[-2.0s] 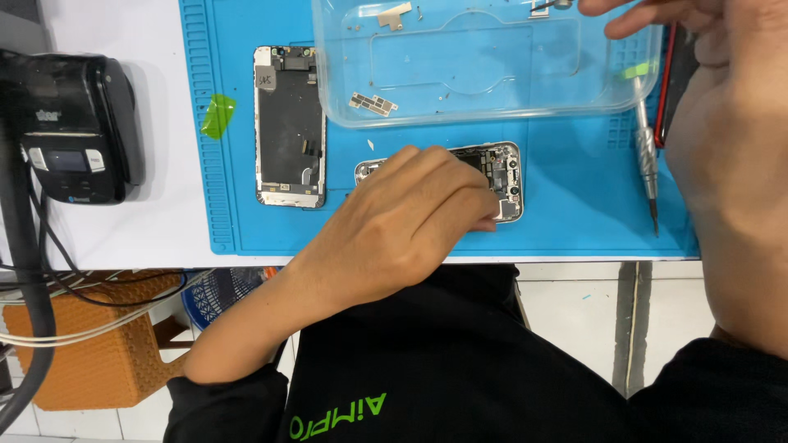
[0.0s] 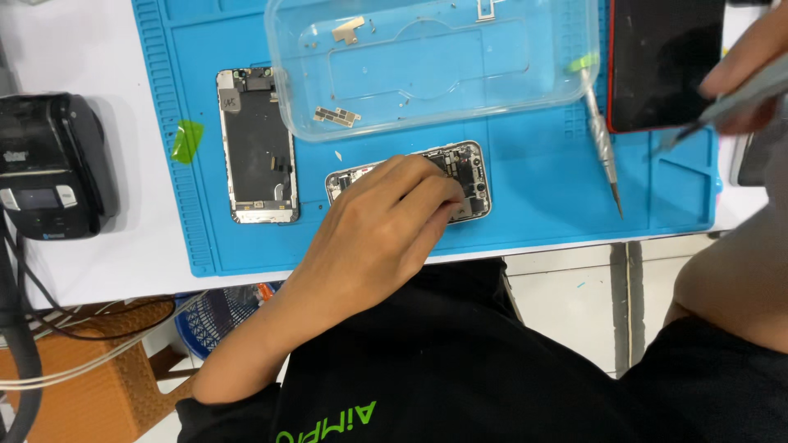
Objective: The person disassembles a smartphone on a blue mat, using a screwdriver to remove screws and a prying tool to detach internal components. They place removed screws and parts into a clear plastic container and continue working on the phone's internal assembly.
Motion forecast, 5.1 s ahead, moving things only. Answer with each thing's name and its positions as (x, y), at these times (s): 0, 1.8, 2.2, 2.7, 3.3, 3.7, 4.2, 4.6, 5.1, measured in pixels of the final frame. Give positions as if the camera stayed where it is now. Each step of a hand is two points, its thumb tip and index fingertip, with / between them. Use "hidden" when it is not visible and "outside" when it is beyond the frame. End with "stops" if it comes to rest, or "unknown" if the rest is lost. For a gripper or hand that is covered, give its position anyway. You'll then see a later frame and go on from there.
opened white iPhone body: (410, 187) (377, 200) (370, 204) (354, 212) (354, 212) (354, 212) (354, 212) (398, 189) (399, 190)
silver screwdriver with dark cap: (742, 97) (516, 189) stops
silver screwdriver with blue cap: hidden hidden outside (555, 115) (545, 160) (546, 151) (596, 145) (563, 186) (542, 195)
left hand: (455, 201)/(452, 201) (403, 216)/(392, 220) (390, 213)/(381, 211) (353, 229)/(340, 211) (347, 234)/(339, 218) (351, 225)/(344, 214) (373, 221)/(359, 183) (430, 247)/(414, 194) (427, 247)/(414, 194)

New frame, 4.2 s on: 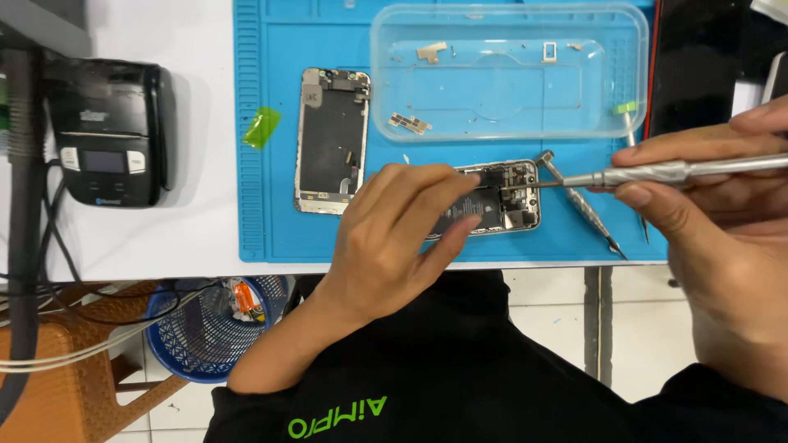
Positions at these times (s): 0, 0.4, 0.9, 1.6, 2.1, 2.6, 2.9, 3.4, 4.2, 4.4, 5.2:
silver screwdriver with blue cap: (671, 172) (637, 204) (613, 211) (581, 217) (579, 207) (572, 206) (571, 205) (571, 204) (570, 211) (567, 212) (598, 208)
left hand: (477, 215)/(471, 180) (489, 253)/(488, 202) (486, 253)/(488, 202) (487, 255)/(487, 203) (487, 256)/(487, 202) (417, 210)/(422, 196) (380, 202)/(399, 197) (390, 218)/(413, 186) (395, 216)/(432, 182) (399, 216)/(432, 181) (402, 212)/(435, 179)
right hand: (625, 173)/(688, 123) (592, 222)/(620, 181) (570, 222)/(568, 191) (562, 244)/(580, 213) (555, 226)/(619, 207) (556, 229)/(556, 171) (548, 252)/(555, 163) (574, 211)/(581, 190) (564, 238)/(572, 200) (572, 244)/(571, 199) (574, 238)/(564, 200)

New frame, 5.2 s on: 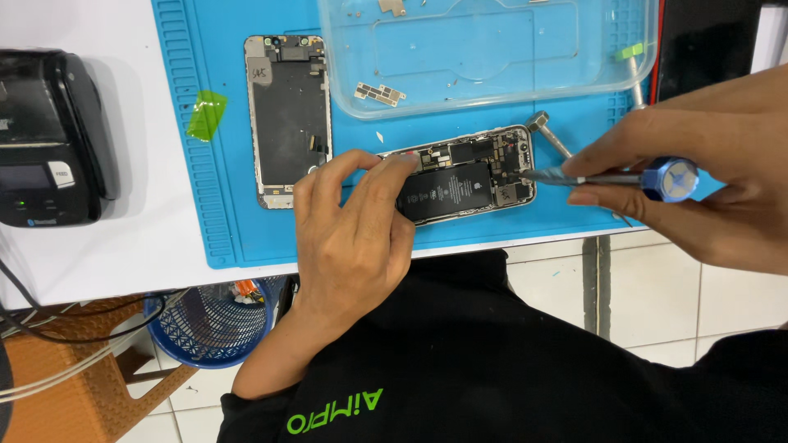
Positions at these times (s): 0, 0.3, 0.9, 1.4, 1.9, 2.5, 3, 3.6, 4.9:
opened white iPhone body: (454, 176) (454, 176) (455, 176) (451, 178) (448, 180) (448, 178) (444, 178) (445, 178) (439, 183)
silver screwdriver with blue cap: (603, 178) (600, 180) (598, 169) (543, 181) (575, 175) (541, 185) (564, 189) (598, 190) (469, 148)
left hand: (377, 200)/(411, 160) (376, 199)/(410, 161) (372, 201)/(408, 160) (371, 202)/(407, 165) (371, 204)/(405, 167) (373, 204)/(404, 167) (372, 201)/(402, 171) (372, 202)/(404, 169) (421, 224)/(398, 166)
right hand: (576, 215)/(563, 171) (574, 218)/(562, 169) (570, 205)/(571, 157) (541, 202)/(604, 202) (556, 219)/(554, 152) (596, 225)/(560, 193) (618, 213)/(568, 197) (596, 234)/(572, 185) (482, 163)/(467, 147)

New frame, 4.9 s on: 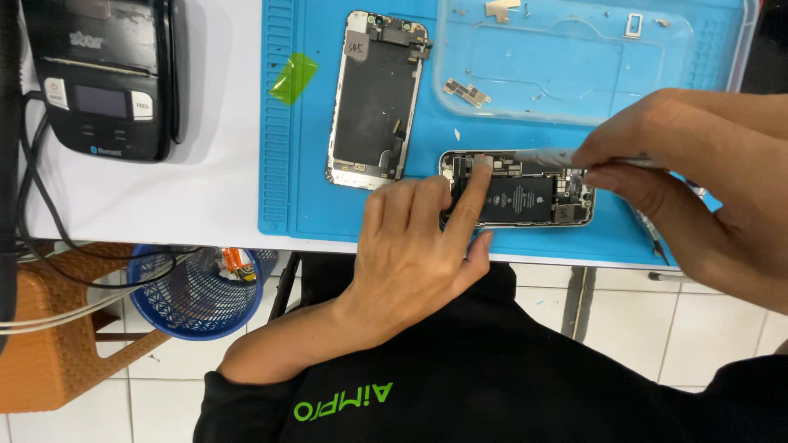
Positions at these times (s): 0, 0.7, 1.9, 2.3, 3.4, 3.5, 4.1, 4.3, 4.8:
silver screwdriver with blue cap: (585, 159) (548, 157) (537, 158) (532, 156) (532, 151) (534, 150) (531, 153) stops
left hand: (483, 226)/(484, 164) (463, 222)/(480, 161) stops
right hand: (599, 175)/(577, 158) (569, 172)/(553, 156) (530, 180)/(539, 145) (522, 181)/(547, 145) (511, 177)/(589, 148) (514, 190)/(542, 114) (519, 198)/(508, 101) (505, 189)/(590, 143) (522, 173)/(575, 144)

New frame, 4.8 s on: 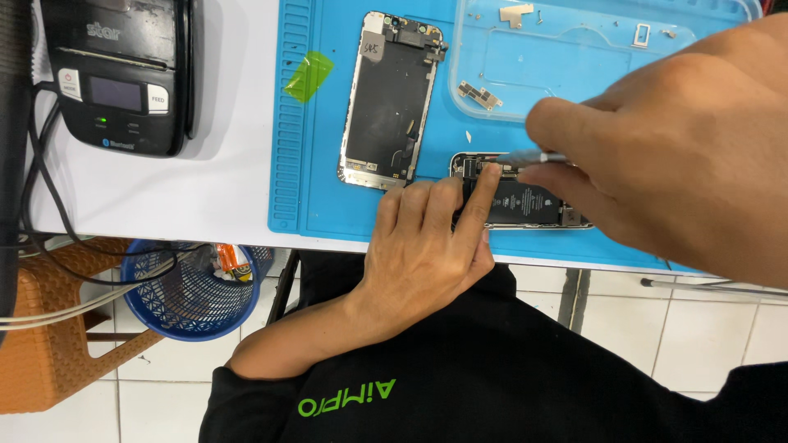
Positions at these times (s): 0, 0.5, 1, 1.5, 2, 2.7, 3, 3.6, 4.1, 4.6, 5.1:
opened white iPhone body: (526, 191) (526, 191) (526, 192) (526, 191) (527, 192) (527, 192) (527, 190) (527, 190) (540, 193) (540, 206) (568, 236)
silver screwdriver with blue cap: (539, 158) (542, 154) (533, 155) (542, 153) (535, 156) (527, 157) (527, 159) (576, 157) (696, 163) (587, 210) (595, 299)
left hand: (475, 222)/(494, 164) (474, 221)/(493, 165) (472, 220)/(493, 163) (469, 220)/(494, 163) (473, 219)/(494, 165) (475, 222)/(495, 163) (474, 221)/(495, 165) (471, 223)/(493, 164) (503, 232)/(506, 133) (504, 215)/(538, 162) (521, 256)/(525, 240)
right hand: (535, 174)/(588, 146) (522, 197)/(567, 126) (521, 167)/(609, 149) (535, 203)/(515, 106) (525, 170)/(606, 147) (530, 165)/(600, 144) (536, 154)/(586, 146) (561, 191)/(578, 153) (686, 179)/(701, 144) (598, 170)/(577, 164) (565, 253)/(577, 237)

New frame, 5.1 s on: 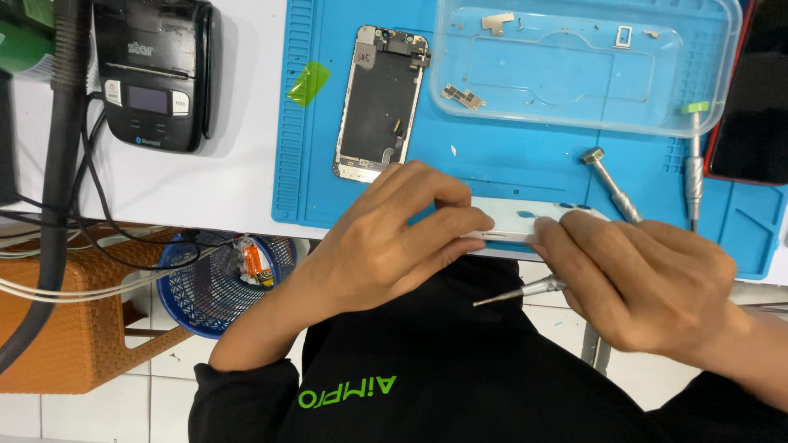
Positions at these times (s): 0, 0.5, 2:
opened white iPhone body: (529, 221) (548, 218) (528, 195)
silver screwdriver with blue cap: (560, 283) (556, 304) (771, 64)
left hand: (481, 237)/(485, 222) (487, 258)/(467, 240) (495, 233)/(482, 150)
right hand: (531, 240)/(545, 225) (565, 264)/(558, 246) (738, 97)/(745, 74)

